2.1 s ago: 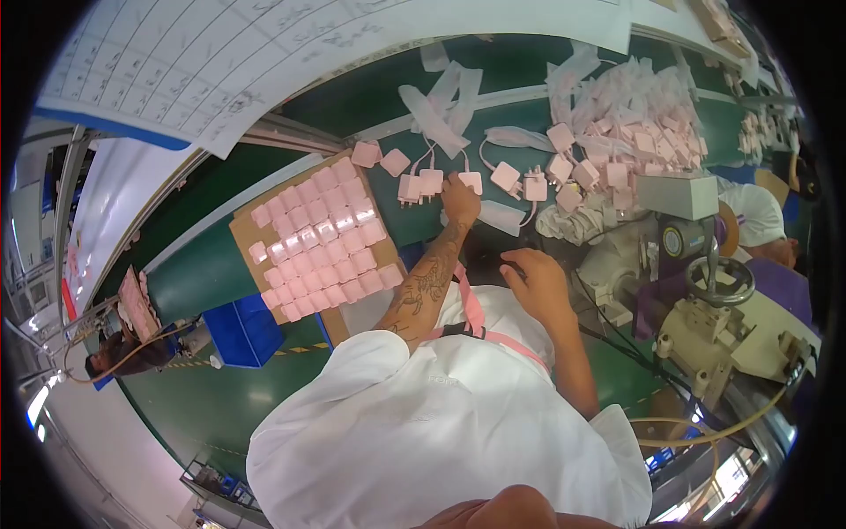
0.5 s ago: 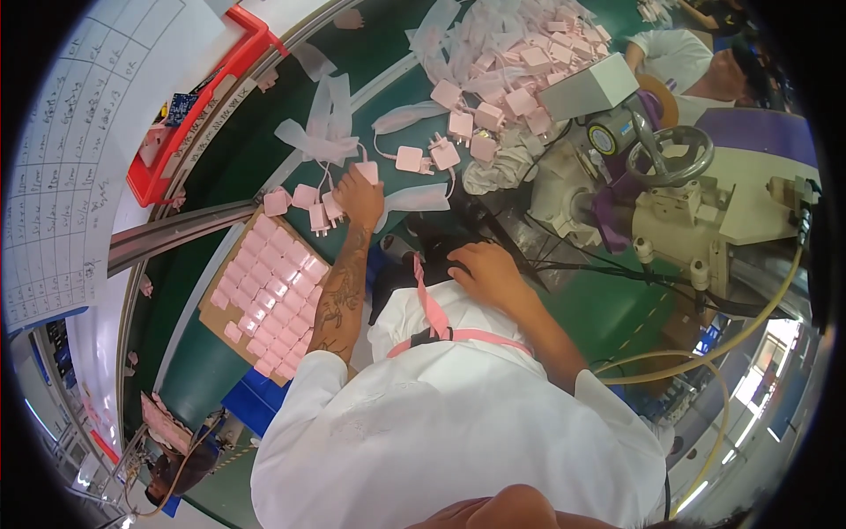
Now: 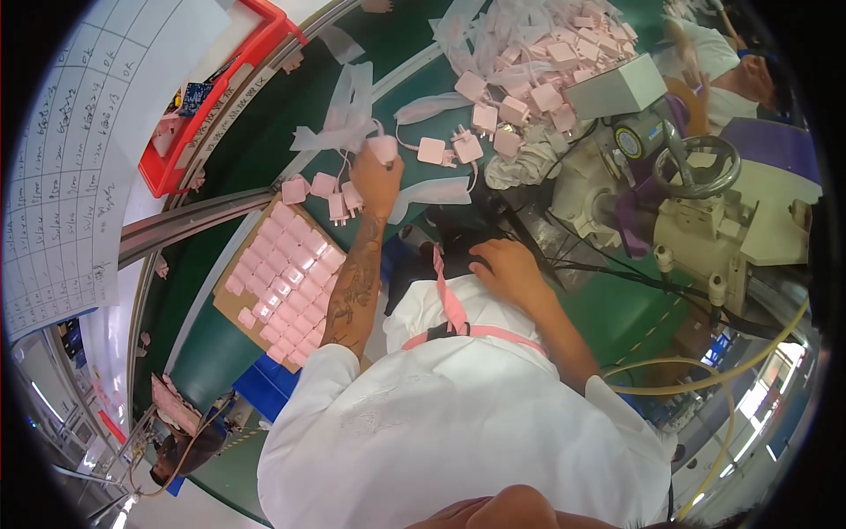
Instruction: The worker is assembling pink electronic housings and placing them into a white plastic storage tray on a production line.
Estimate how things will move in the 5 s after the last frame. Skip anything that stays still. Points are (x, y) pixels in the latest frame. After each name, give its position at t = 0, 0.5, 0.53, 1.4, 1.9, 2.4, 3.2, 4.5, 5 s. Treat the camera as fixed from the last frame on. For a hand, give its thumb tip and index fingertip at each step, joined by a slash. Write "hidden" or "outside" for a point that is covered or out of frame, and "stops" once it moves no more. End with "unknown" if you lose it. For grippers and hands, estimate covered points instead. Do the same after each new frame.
pink power adapter with bagged cord: (382, 149) (392, 169) (391, 170) (395, 214) (398, 217) (403, 260) (386, 311) (322, 331) (316, 344)
pink housing cover: hidden hidden hidden hidden hidden (402, 266) (375, 328) (321, 333) (315, 346)
left hand: (397, 158)/(371, 142) (391, 173)/(394, 163) (391, 178)/(394, 167) (408, 225)/(377, 209) (400, 222)/(391, 214) (387, 270)/(398, 244) (360, 311)/(391, 266) (313, 346)/(298, 311) (311, 351)/(296, 324)
right hand: (477, 267)/(477, 253) (470, 260)/(470, 246) (467, 259)/(467, 245) (413, 223)/(416, 209) (405, 214)/(407, 211) (411, 264)/(401, 232) (408, 309)/(393, 263) (345, 331)/(312, 300) (340, 342)/(303, 312)

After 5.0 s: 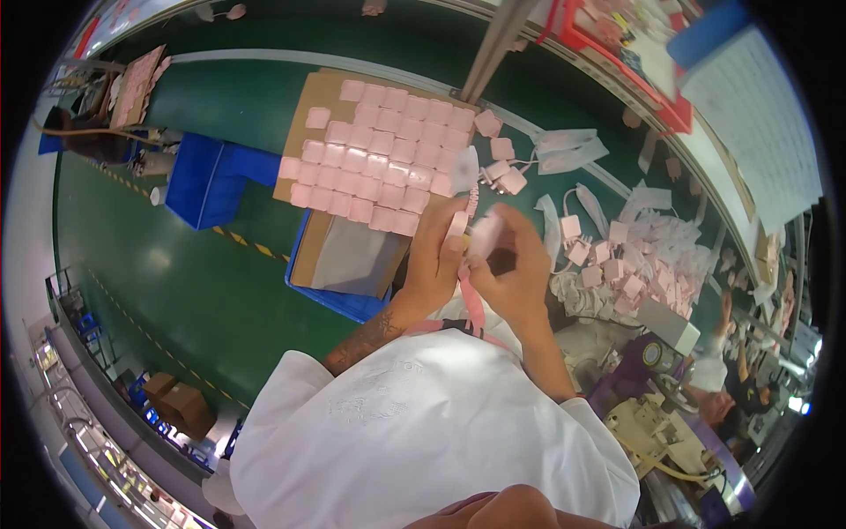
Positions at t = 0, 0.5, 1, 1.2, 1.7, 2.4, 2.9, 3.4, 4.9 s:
pink power adapter with bagged cord: (460, 231) (337, 296) (327, 322) (342, 313) (385, 270) (518, 258) (526, 261) (513, 262) (394, 204)
pink housing cover: (485, 237) (383, 130) (342, 113) stops
pink housing cover: (407, 224) (407, 224) (407, 224) (407, 224) hidden hidden hidden hidden (447, 238)
left hand: (454, 230)/(462, 199) (296, 298)/(330, 261) (293, 329)/(315, 297) (305, 318)/(326, 288) (357, 239)/(408, 248) (490, 217)/(502, 238) (502, 235)/(512, 232) (494, 245)/(504, 237) (345, 203)/(381, 178)
right hand: (479, 255)/(497, 207) (375, 144)/(374, 114) (342, 113)/(333, 97) (334, 114)/(331, 98) (413, 292)/(375, 236) (507, 285)/(542, 242) (518, 286)/(556, 246) (503, 288)/(544, 249) (445, 244)/(445, 226)

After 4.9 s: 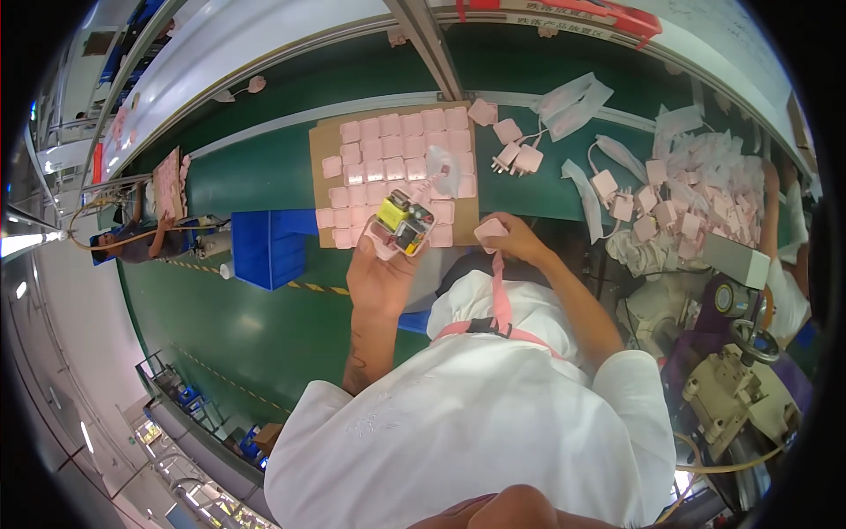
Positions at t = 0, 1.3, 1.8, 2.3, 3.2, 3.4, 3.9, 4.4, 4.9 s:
pink power adapter with bagged cord: (400, 225) (558, 213) (560, 227) (567, 240) (580, 275) (572, 280) (569, 287) (570, 272) (574, 254)
pink housing cover: (490, 234) (610, 244) (582, 239) (585, 254) (593, 286) (584, 294) (580, 300) (578, 278) (580, 260)
left hand: (355, 240)/(383, 206) (529, 206)/(545, 194) (545, 257)/(552, 208) (552, 263)/(559, 218) (562, 283)/(583, 248) (571, 284)/(577, 257) (571, 284)/(577, 269) (577, 298)/(578, 245) (573, 270)/(575, 226)
right hand: (487, 241)/(484, 223) (576, 266)/(613, 218) (559, 262)/(581, 225) (564, 272)/(586, 244) (599, 279)/(597, 253) (594, 286)/(592, 268) (589, 297)/(594, 283) (569, 301)/(585, 258) (572, 274)/(580, 241)

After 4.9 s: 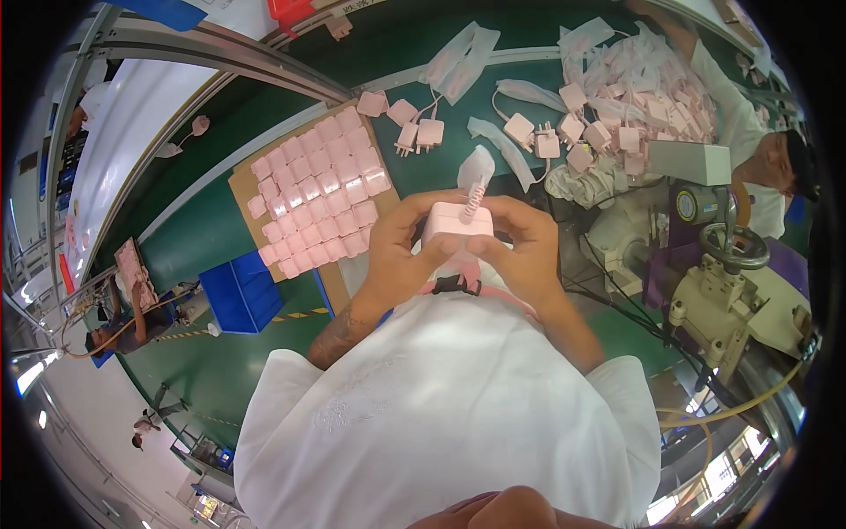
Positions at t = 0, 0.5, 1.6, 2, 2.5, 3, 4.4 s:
pink power adapter with bagged cord: (457, 227) (440, 208) (458, 139) (455, 136) (446, 148) stops
pink power adapter with bagged cord: (520, 127) (520, 127) (518, 125) (497, 127) (504, 130) (492, 160) (375, 309)
pink housing cover: (457, 234) (439, 215) (458, 139) (455, 136) (446, 148) stops
pink housing cover: hidden hidden hidden hidden (510, 129) (505, 160) (244, 188)
left hand: (454, 247)/(455, 196) (449, 230)/(435, 193) (457, 144)/(450, 133) (451, 143)/(447, 126) (487, 126)/(491, 123) (476, 149)/(485, 148) (369, 296)/(404, 284)
right hand: (467, 246)/(470, 207) (456, 231)/(459, 191) (520, 137)/(528, 123) (500, 138)/(508, 132) (509, 134)/(506, 134) (500, 175)/(514, 146) (264, 197)/(252, 183)

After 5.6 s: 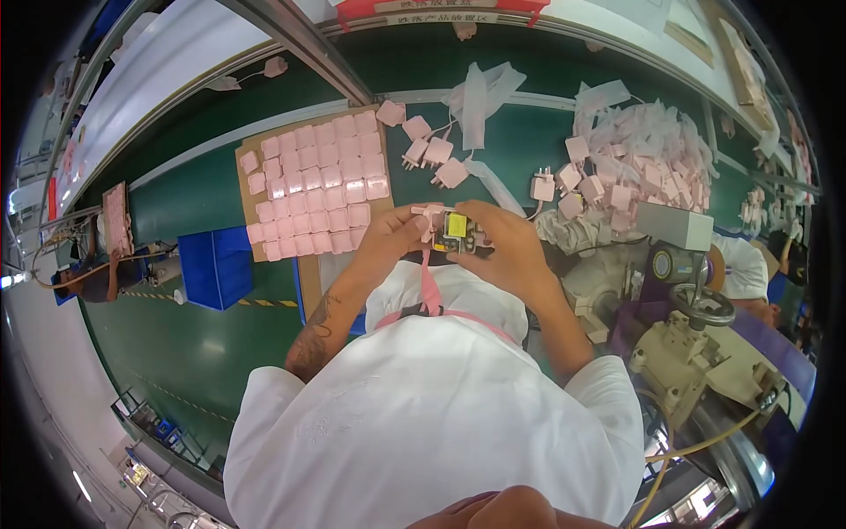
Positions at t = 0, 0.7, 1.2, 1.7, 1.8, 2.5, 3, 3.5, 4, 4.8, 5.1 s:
pink power adapter with bagged cord: (452, 230) (453, 217) (450, 217) (442, 217) (441, 217) (435, 226) (433, 219) (425, 219) (425, 236) (399, 257) (441, 229)
pink housing cover: (377, 188) (377, 188) (377, 188) (377, 188) (377, 188) (377, 188) (377, 188) (377, 188) (377, 188) (397, 180) (465, 210)
left hand: (420, 217)/(436, 209) (419, 205)/(434, 212) (422, 199)/(436, 206) (420, 199)/(432, 206) (418, 200)/(432, 206) (414, 206)/(429, 217) (412, 205)/(425, 210) (405, 206)/(418, 211) (402, 226)/(414, 228) (376, 248)/(396, 244) (420, 213)/(437, 215)
right hand: (457, 255)/(463, 206) (457, 241)/(466, 194) (458, 243)/(462, 198) (449, 244)/(450, 195) (448, 243)/(449, 195) (430, 224)/(427, 204) (425, 222)/(423, 205) (416, 222)/(416, 207) (413, 199)/(410, 190) (413, 183)/(416, 180) (483, 194)/(472, 196)

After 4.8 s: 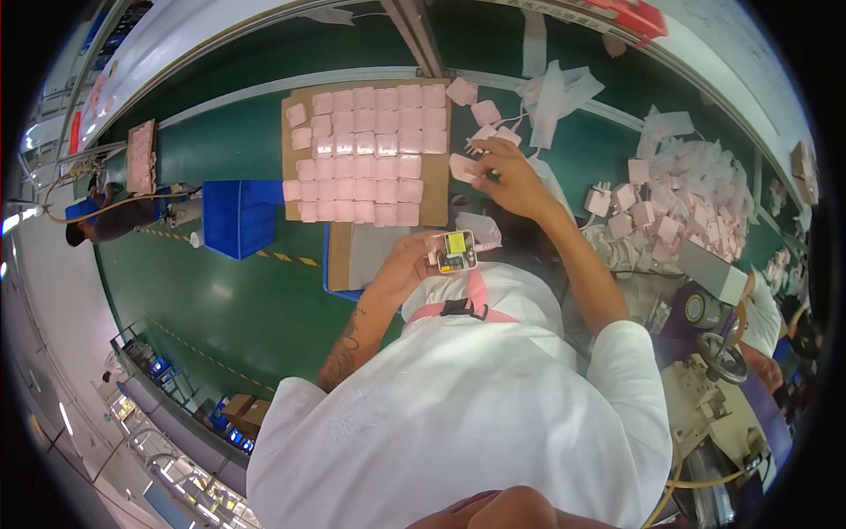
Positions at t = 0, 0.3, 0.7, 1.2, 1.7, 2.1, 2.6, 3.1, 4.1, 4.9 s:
pink power adapter with bagged cord: (453, 250) (504, 232) (532, 235) (531, 234) (541, 240) (544, 224) (531, 241) (525, 252) (529, 266) (543, 252)
pink housing cover: (464, 168) (544, 224) (558, 241) (543, 256) (534, 273) (544, 313) (524, 328) (515, 338) (508, 352) (587, 317)
left hand: (432, 237)/(451, 236) (487, 211)/(502, 215) (524, 212)/(536, 218) (523, 211)/(538, 219) (521, 213)/(534, 223) (512, 238)/(522, 200) (507, 281)/(513, 216) (500, 303)/(506, 230) (505, 319)/(512, 244) (513, 238)/(534, 225)
right hand: (481, 175)/(484, 173) (563, 211)/(550, 209) (575, 224)/(574, 212) (547, 268)/(557, 244) (542, 286)/(554, 252) (504, 344)/(536, 275) (490, 342)/(527, 281) (484, 345)/(524, 288) (475, 356)/(522, 304) (541, 331)/(615, 265)

